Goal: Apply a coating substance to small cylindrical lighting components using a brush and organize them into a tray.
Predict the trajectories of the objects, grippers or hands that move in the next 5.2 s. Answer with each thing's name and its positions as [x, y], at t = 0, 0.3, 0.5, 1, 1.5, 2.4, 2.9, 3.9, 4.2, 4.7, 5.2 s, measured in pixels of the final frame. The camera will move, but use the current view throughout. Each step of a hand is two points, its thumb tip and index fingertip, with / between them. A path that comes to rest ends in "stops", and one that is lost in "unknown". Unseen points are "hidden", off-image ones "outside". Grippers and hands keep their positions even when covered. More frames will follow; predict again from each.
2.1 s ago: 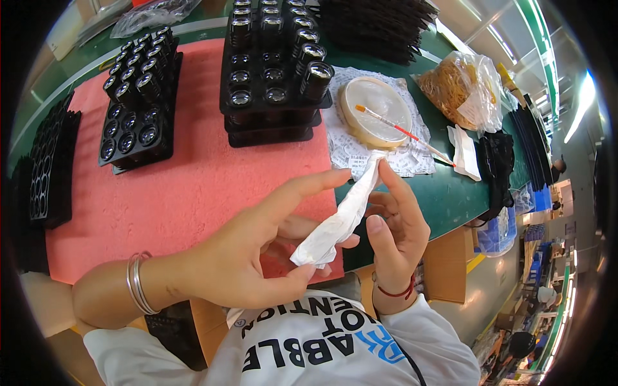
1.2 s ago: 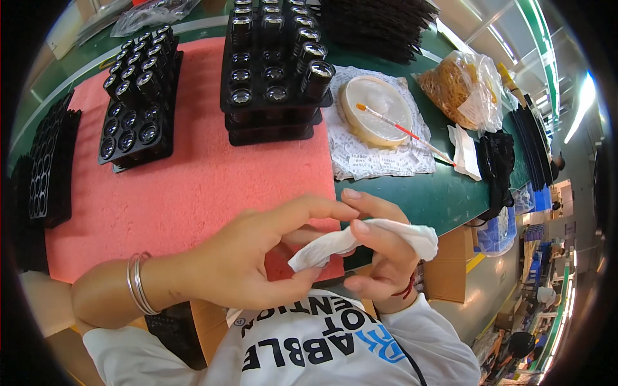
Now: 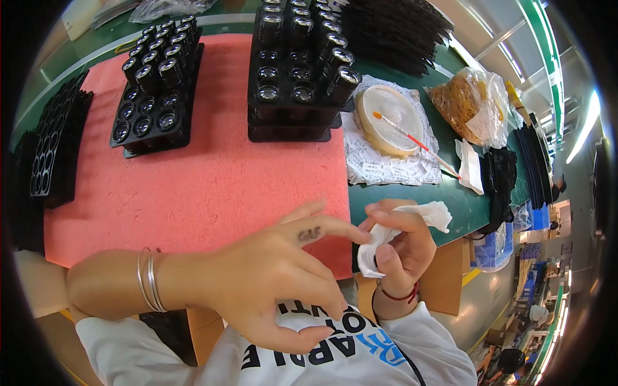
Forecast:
white tissue: [398, 228] [388, 239] [387, 237] [363, 230] [365, 234] [363, 228] [346, 230] [319, 224] [337, 256] [393, 252] [366, 235]
left hand: [316, 327]/[335, 320] [313, 332]/[336, 325] [314, 332]/[336, 325] [304, 338]/[333, 337] [303, 344]/[328, 344] [311, 339]/[315, 331] [310, 338]/[316, 333] [321, 328]/[300, 321] [315, 339]/[288, 324] [313, 326]/[268, 313] [308, 320]/[284, 311]
right hand: [376, 247]/[379, 214] [358, 258]/[360, 232] [354, 258]/[359, 225] [343, 265]/[356, 200] [341, 260]/[351, 204] [333, 266]/[340, 213] [333, 254]/[332, 250] [305, 246]/[313, 246] [315, 268]/[328, 249] [363, 237]/[377, 227] [336, 253]/[348, 232]

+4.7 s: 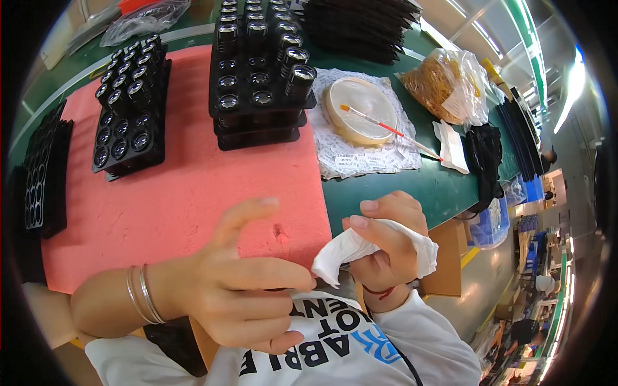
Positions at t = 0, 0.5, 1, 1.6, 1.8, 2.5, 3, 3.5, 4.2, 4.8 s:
white tissue: [372, 243] [342, 229] [320, 218] [300, 236] [301, 234] [303, 231] [298, 239] [300, 276] [303, 211] hidden
left hand: [298, 324]/[254, 315] [292, 318]/[268, 312] [297, 324]/[269, 314] [299, 340]/[263, 326] [290, 334]/[259, 326] [304, 325]/[262, 319] [304, 322]/[271, 311] [305, 323]/[268, 314] [275, 308]/[356, 232] [291, 241]/[331, 180]
right hand: [342, 231]/[348, 220] [316, 249]/[323, 228] [302, 245]/[304, 228] [289, 259]/[288, 235] [297, 257]/[287, 223] [299, 250]/[279, 223] [296, 252]/[277, 217] [294, 267]/[298, 246] [296, 257]/[306, 231] [297, 259]/[283, 255]

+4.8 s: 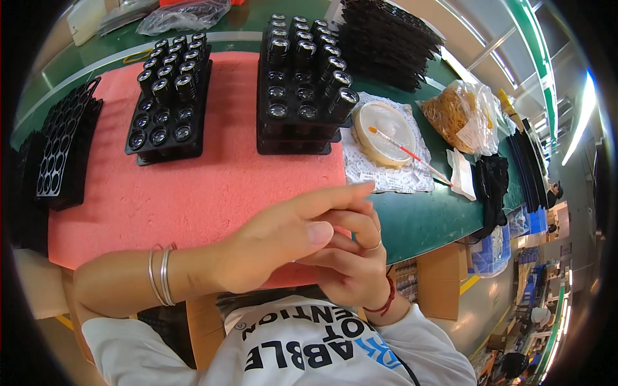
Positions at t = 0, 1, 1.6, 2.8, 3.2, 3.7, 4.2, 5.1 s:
white tissue: hidden [321, 274] [326, 261] [332, 287] [317, 217] [314, 228] [312, 215] [326, 265]
left hand: [332, 235]/[363, 190] [324, 334]/[364, 308] [316, 338]/[367, 309] [326, 319]/[361, 313] [314, 309]/[382, 229] [319, 348]/[372, 240] [321, 338]/[369, 225] [310, 351]/[371, 301]
right hand: [319, 260]/[309, 254] [319, 283]/[320, 264] [331, 256]/[338, 252] [331, 276]/[326, 274] [330, 263]/[322, 243] [318, 277]/[312, 248] [318, 259]/[306, 247] [333, 259]/[333, 252]

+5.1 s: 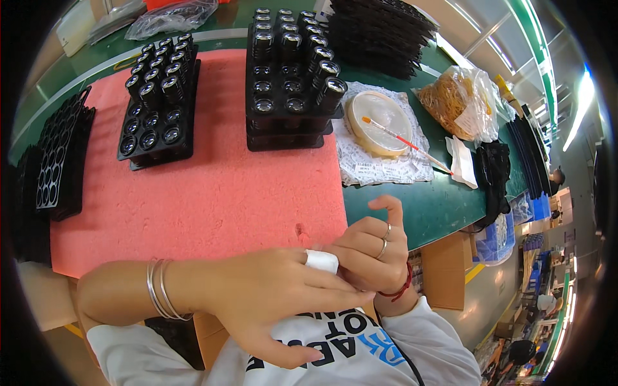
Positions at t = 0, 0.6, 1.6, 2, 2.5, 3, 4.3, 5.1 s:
white tissue: [322, 262] [316, 262] [258, 157] [236, 66] [255, 55] [259, 159] [265, 156] hidden
thin red and white brush: [408, 144] [408, 144] [422, 133] [466, 73] [460, 90] [476, 148] [446, 133] [420, 159]
black cylindrical lens head: [330, 96] [330, 96] [330, 96] [324, 95] [325, 92] [311, 194] [317, 184] [315, 164]
left hand: [308, 350]/[369, 297] [299, 348]/[358, 318] [293, 201]/[280, 204] [309, 120]/[293, 97] [315, 112]/[311, 87] [294, 206]/[307, 181] [311, 204]/[309, 176] [323, 185]/[301, 176]
right hand: [330, 255]/[329, 247] [320, 260]/[325, 255] [444, 170]/[447, 165] [466, 117]/[470, 94] [480, 115]/[475, 111] [518, 191]/[493, 166] [507, 118]/[489, 128] [481, 119]/[470, 131]

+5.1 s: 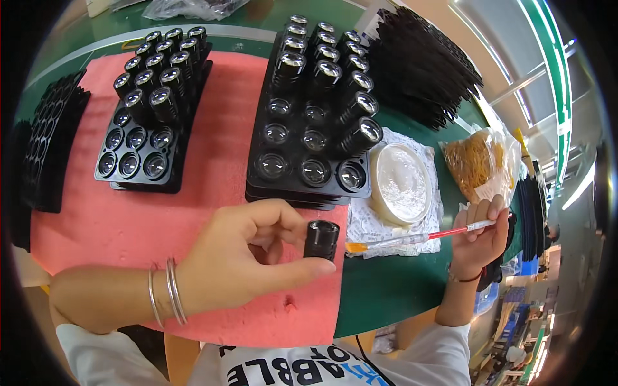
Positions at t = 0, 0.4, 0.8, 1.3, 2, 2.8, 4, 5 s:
white tissue: hidden hidden hidden hidden [267, 240] [186, 159] hidden [269, 215]
thin red and white brush: [433, 235] [436, 234] [429, 232] [427, 235] [428, 248] [456, 233] [483, 194] [481, 230]
black cylindrical lens head: [321, 241] [324, 239] [320, 239] [321, 245] [318, 247] [317, 274] hidden [117, 106]
black cylindrical lens head: [361, 137] [361, 137] [361, 137] [361, 137] [361, 137] [361, 137] [361, 137] [305, 271]
left hand: [324, 271]/[301, 250] [329, 269]/[302, 249] [324, 270]/[307, 245] [313, 270]/[322, 231] [319, 277]/[311, 244] [273, 290]/[272, 228] [177, 87]/[158, 68] [294, 277]/[316, 256]
right hand: [507, 206]/[493, 216] [506, 207]/[491, 217] [505, 209]/[488, 216] [507, 207]/[490, 216] [515, 216]/[496, 224] [517, 199]/[507, 211] [543, 229]/[525, 223] [533, 238]/[500, 239]

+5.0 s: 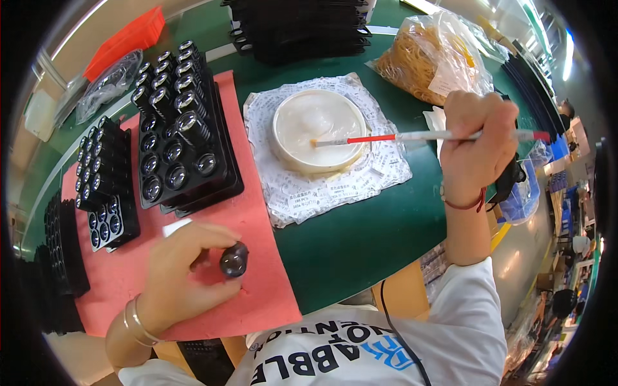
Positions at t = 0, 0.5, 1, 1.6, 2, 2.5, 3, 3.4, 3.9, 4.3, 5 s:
white tissue: [177, 227] [185, 242] hidden hidden hidden [69, 230] hidden hidden hidden [97, 137] [157, 229]
thin red and white brush: [425, 136] [384, 143] [363, 159] [364, 155] [374, 154] [400, 148] [396, 143] [409, 134] [406, 103] [421, 116] [428, 133]
black cylindrical lens head: [234, 261] [233, 216] [231, 210] [238, 219] [240, 223] [164, 234] [102, 204] [106, 200] [100, 206] stops
black cylindrical lens head: [193, 129] [193, 129] [193, 129] [193, 129] [193, 129] [193, 129] [193, 129] [193, 129] [193, 129] [193, 129] [234, 254]
left hand: [233, 268]/[226, 245] [224, 240]/[217, 218] [222, 236]/[214, 225] [221, 243]/[224, 213] [222, 248]/[231, 213] [152, 264]/[121, 236] [103, 218]/[91, 206] [109, 214]/[93, 205] [101, 216]/[86, 215] [180, 156]/[154, 139] [222, 264]/[214, 238]
right hand: [512, 113]/[465, 135] [493, 76]/[466, 100] [484, 97]/[453, 113] [467, 82]/[443, 103] [472, 82]/[451, 103] [480, 71]/[468, 97] [477, 72]/[465, 96] [495, 73]/[482, 96] [509, 75]/[490, 92] [528, 116]/[485, 120] [522, 126]/[472, 131]

